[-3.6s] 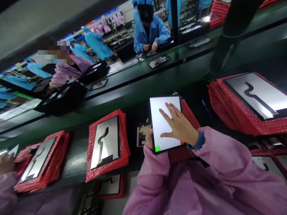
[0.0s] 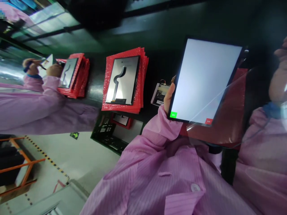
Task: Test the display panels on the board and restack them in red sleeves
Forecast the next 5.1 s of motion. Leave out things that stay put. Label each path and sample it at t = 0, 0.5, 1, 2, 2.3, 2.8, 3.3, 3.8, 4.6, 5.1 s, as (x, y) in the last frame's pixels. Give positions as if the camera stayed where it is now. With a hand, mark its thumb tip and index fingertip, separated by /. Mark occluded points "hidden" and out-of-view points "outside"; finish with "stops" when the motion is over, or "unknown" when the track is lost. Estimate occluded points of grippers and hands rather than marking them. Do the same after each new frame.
display panel with black ribbon cable: (207, 82) (206, 87) (210, 94) (222, 112) (227, 111) (247, 115) (217, 110) (217, 106) stops
orange flex cable: hidden hidden hidden (199, 89) (199, 89) (199, 89) (199, 89) (187, 92) (182, 95) (183, 95)
left hand: (173, 83)/(191, 82) (180, 86)/(192, 86) unknown

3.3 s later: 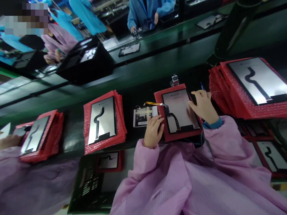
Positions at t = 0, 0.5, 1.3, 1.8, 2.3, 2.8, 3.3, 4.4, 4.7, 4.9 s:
display panel with black ribbon cable: (180, 111) (178, 108) (178, 108) (178, 108) (178, 108) (178, 108) (180, 111) (181, 107) (131, 111) (101, 114)
red bubble-wrap sleeve: (178, 115) (178, 115) (178, 115) (178, 115) (178, 115) (178, 115) (178, 114) (180, 109) (131, 114) (102, 117)
orange flex cable: (152, 104) (153, 107) (151, 110) (154, 110) (154, 110) (149, 105) (145, 96) stops
left hand: (162, 123)/(163, 117) (157, 106)/(157, 107) (154, 113)/(155, 114) (155, 112)/(156, 114) (154, 112)/(156, 114) (150, 104)/(152, 103) (178, 131)/(172, 117) (170, 120)/(165, 115) unknown
right hand: (187, 102)/(187, 95) (163, 111)/(164, 112) (159, 112)/(159, 113) (159, 111)/(158, 113) (159, 111)/(159, 113) (163, 107)/(162, 110) (182, 85)/(182, 86) unknown

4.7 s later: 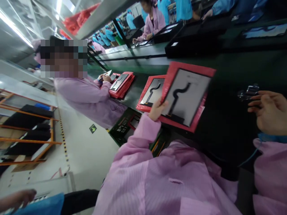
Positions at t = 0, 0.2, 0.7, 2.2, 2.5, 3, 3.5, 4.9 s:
display panel with black ribbon cable: (180, 99) (157, 89) (155, 92) stops
red bubble-wrap sleeve: (180, 102) (157, 91) (154, 95) stops
display panel with black ribbon cable: outside outside outside outside outside outside (236, 132) (241, 128)
red bubble-wrap sleeve: hidden hidden hidden outside outside outside (237, 136) (238, 132)
right hand: (256, 92)/(255, 95) (244, 98)/(245, 100) (237, 109)/(239, 107) outside outside outside (256, 158)/(266, 153) unknown

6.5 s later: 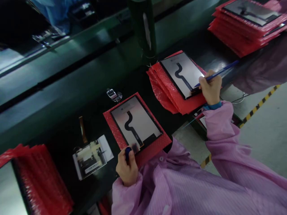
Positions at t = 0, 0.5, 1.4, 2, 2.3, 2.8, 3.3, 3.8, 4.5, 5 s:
blue pen: (217, 73) (227, 76) (151, 135) (158, 139) (159, 146) (156, 152) (140, 101) (144, 98) stops
blue pen cap: (128, 153) (127, 153) (129, 151) (133, 161) (144, 164) (147, 168) hidden hidden hidden hidden
orange flex cable: (83, 130) (83, 130) (83, 130) (83, 130) (83, 130) (83, 130) (83, 130) (74, 133) (57, 133) (63, 133)
left hand: (130, 151)/(128, 148) (130, 152)/(126, 147) (130, 151)/(129, 144) (134, 161)/(138, 153) (145, 166)/(151, 157) (152, 171)/(144, 153) (92, 141)/(90, 137) (83, 131)/(67, 126) (56, 132)/(76, 131) (67, 132)/(77, 130)
right hand: (197, 74)/(204, 82) (208, 73)/(213, 82) (140, 135)/(149, 140) (149, 140)/(155, 144) (146, 149)/(154, 153) (146, 156)/(137, 160) (137, 107)/(141, 109) (131, 127)/(128, 110) (129, 132)/(120, 117) (147, 131)/(146, 111)

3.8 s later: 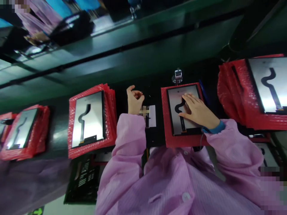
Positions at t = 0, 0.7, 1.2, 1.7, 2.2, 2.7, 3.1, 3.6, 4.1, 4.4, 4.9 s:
display panel with black ribbon cable: (185, 110) (185, 110) (184, 112) (174, 111) (175, 111) (177, 110) (174, 108) stops
red bubble-wrap sleeve: (184, 115) (184, 115) (182, 116) (171, 116) (172, 117) (176, 115) (179, 113) stops
orange flex cable: (137, 94) (137, 88) (136, 90) (139, 91) (145, 95) (148, 97) (150, 99) (155, 106) stops
left hand: (142, 96)/(135, 87) (137, 87)/(143, 93) (139, 91)/(141, 93) (141, 92)/(143, 95) (145, 95)/(147, 99) (146, 96)/(148, 101) (149, 98)/(151, 102) (153, 106)/(155, 109) (154, 106)/(155, 110) (155, 107)/(155, 111) (157, 109)/(156, 111)
right hand: (181, 112)/(183, 97) (179, 115)/(178, 99) (194, 123)/(201, 105) (184, 121)/(184, 109) (166, 121)/(167, 106) (169, 116)/(168, 103) (165, 106)/(164, 96) (159, 108)/(161, 112) (158, 109)/(160, 112) (158, 109)/(159, 113) (158, 111)/(158, 113)

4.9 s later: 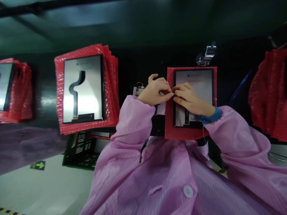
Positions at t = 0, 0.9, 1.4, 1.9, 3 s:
display panel with black ribbon cable: (194, 98) (194, 98) (196, 100) (198, 101) (166, 103)
orange flex cable: (170, 92) (160, 88) (160, 88) (160, 88) hidden
left hand: (171, 95)/(169, 97) (157, 113)/(158, 105) (173, 124)/(176, 113) (178, 124)/(178, 114) (160, 90)/(161, 75)
right hand: (172, 98)/(170, 100) (213, 116)/(210, 110) (210, 118)/(210, 107) (218, 105)/(217, 97) (172, 134)/(167, 106)

